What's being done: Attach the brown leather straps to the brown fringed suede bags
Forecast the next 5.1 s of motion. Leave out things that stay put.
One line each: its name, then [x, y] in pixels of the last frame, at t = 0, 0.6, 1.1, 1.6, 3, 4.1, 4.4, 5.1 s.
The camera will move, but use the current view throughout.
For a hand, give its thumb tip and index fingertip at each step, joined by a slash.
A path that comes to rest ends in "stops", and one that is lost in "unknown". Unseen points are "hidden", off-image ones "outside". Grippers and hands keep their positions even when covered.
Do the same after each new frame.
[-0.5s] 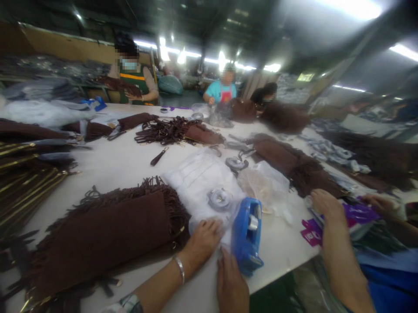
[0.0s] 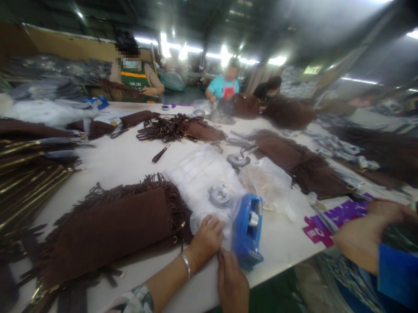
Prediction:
long translucent white strip: hidden hidden hidden hidden [195, 256] [197, 263] [206, 268] [205, 271]
left hand: [223, 236]/[224, 236] [220, 233]/[220, 234] [216, 238]/[219, 240] [209, 247]/[209, 249] [180, 248]/[180, 255] [177, 254]/[178, 257] [195, 258]/[199, 247] [203, 198]/[201, 204]
right hand: [222, 261]/[219, 252] [221, 261]/[219, 254] [221, 262]/[220, 255] [221, 262]/[222, 251] [217, 261]/[220, 248] [214, 264]/[215, 266] [222, 270]/[220, 273] [224, 269]/[221, 273]

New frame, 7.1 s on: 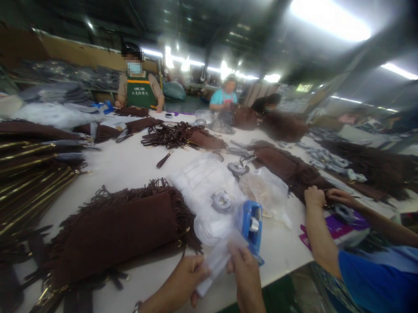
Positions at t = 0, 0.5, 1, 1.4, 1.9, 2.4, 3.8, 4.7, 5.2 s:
long translucent white strip: [219, 260] [212, 261] [197, 270] [202, 271] [223, 277] [216, 244] [215, 256] [222, 265] [217, 247]
left hand: [214, 269]/[211, 280] [195, 293]/[195, 290] [193, 269]/[194, 281] [197, 273]/[192, 281] [214, 254]/[220, 244] [206, 205]/[204, 209] [213, 219]/[212, 209] [213, 252]/[216, 246] [206, 216]/[207, 213]
right hand: [230, 243]/[231, 261] [230, 236]/[227, 245] [209, 244]/[208, 249] [209, 248]/[207, 252] [236, 266]/[233, 264] [226, 258]/[217, 252] [222, 271]/[214, 258] [237, 265]/[230, 261] [236, 230]/[231, 224]

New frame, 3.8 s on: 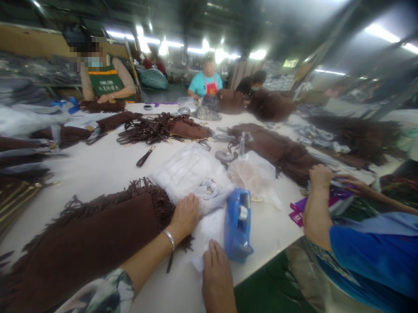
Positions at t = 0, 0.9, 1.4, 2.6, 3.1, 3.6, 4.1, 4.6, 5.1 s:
long translucent white strip: [205, 252] [209, 263] [201, 247] [214, 197] hidden hidden hidden hidden hidden
small translucent white wrapper: hidden hidden hidden hidden hidden hidden [213, 245] [211, 248] [202, 241]
left hand: [200, 214]/[198, 204] [199, 251]/[202, 244] [191, 213]/[193, 210] [197, 212]/[205, 205] [197, 226]/[204, 217] [199, 228]/[206, 225] [206, 259]/[206, 255] [202, 249]/[199, 254] [197, 251]/[195, 248]
right hand: [213, 266]/[204, 254] [225, 261]/[217, 257] [221, 226]/[216, 219] [203, 199]/[203, 197] [214, 255]/[205, 252] [221, 245]/[214, 232] [221, 267]/[215, 261] [218, 263]/[218, 246] [205, 252]/[205, 260]

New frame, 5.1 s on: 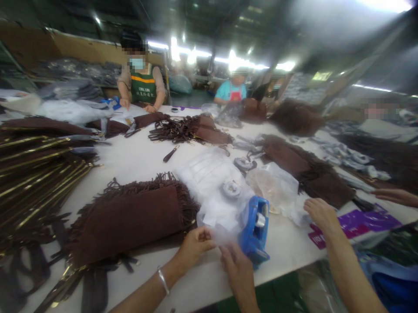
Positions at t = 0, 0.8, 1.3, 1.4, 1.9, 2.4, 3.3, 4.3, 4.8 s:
small translucent white wrapper: [221, 237] [199, 249] [144, 274] [124, 290] outside outside [50, 306] outside outside
brown leather strap: hidden hidden [103, 295] [103, 295] [103, 295] [103, 295] outside [99, 292] outside
left hand: [217, 244]/[215, 241] [198, 237]/[194, 245] [142, 263]/[136, 267] [123, 278]/[117, 282] outside outside [47, 312]/outside outside outside
right hand: [224, 247]/[222, 254] [200, 257]/[203, 265] unknown

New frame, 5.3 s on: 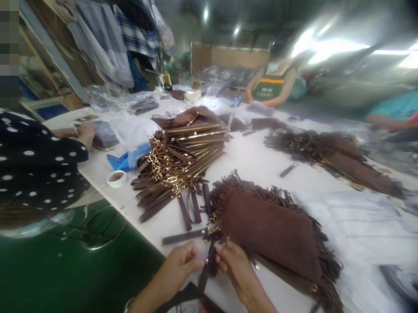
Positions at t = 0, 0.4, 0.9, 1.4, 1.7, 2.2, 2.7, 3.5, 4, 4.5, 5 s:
small translucent white wrapper: [201, 261] [198, 262] [196, 259] [199, 257] [206, 255] [213, 253] [219, 254] [229, 255] [229, 256] [229, 258] [234, 258]
brown leather strap: [206, 271] [206, 271] [206, 271] [206, 271] [205, 273] [206, 267] [210, 263] [219, 261] [220, 260] [222, 262] [228, 263]
left hand: [205, 260]/[198, 264] [199, 260]/[192, 265] [196, 258]/[195, 258] [202, 258]/[201, 255] [210, 255]/[206, 258] [217, 248]/[212, 255] [224, 239]/[223, 254] [232, 236]/[230, 254] [235, 236]/[234, 248] [229, 240]/[228, 243] [233, 239]/[229, 245]
right hand: [219, 244]/[218, 254] [219, 238]/[218, 250] [219, 238]/[216, 250] [219, 240]/[218, 253] [218, 241]/[219, 253] [237, 233]/[225, 247] [237, 233]/[232, 253] [240, 238]/[234, 259] [240, 244]/[231, 249] [238, 243]/[235, 251] [244, 245]/[237, 248]

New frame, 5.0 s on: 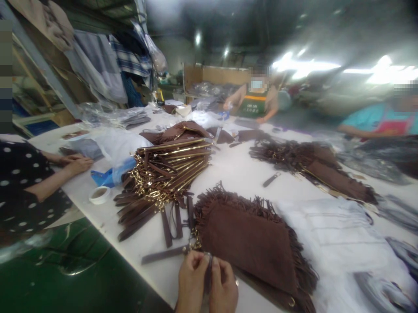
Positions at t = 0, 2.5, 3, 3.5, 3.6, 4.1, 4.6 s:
small translucent white wrapper: [208, 275] hidden hidden [196, 284] [196, 282] [193, 278] [197, 276]
brown leather strap: [208, 281] hidden hidden [195, 290] [195, 287] [192, 282] [194, 280]
right hand: [218, 260]/[213, 263] outside outside [252, 311]/outside [228, 282]/[222, 288] [211, 265]/[204, 269] [213, 266]/[204, 266]

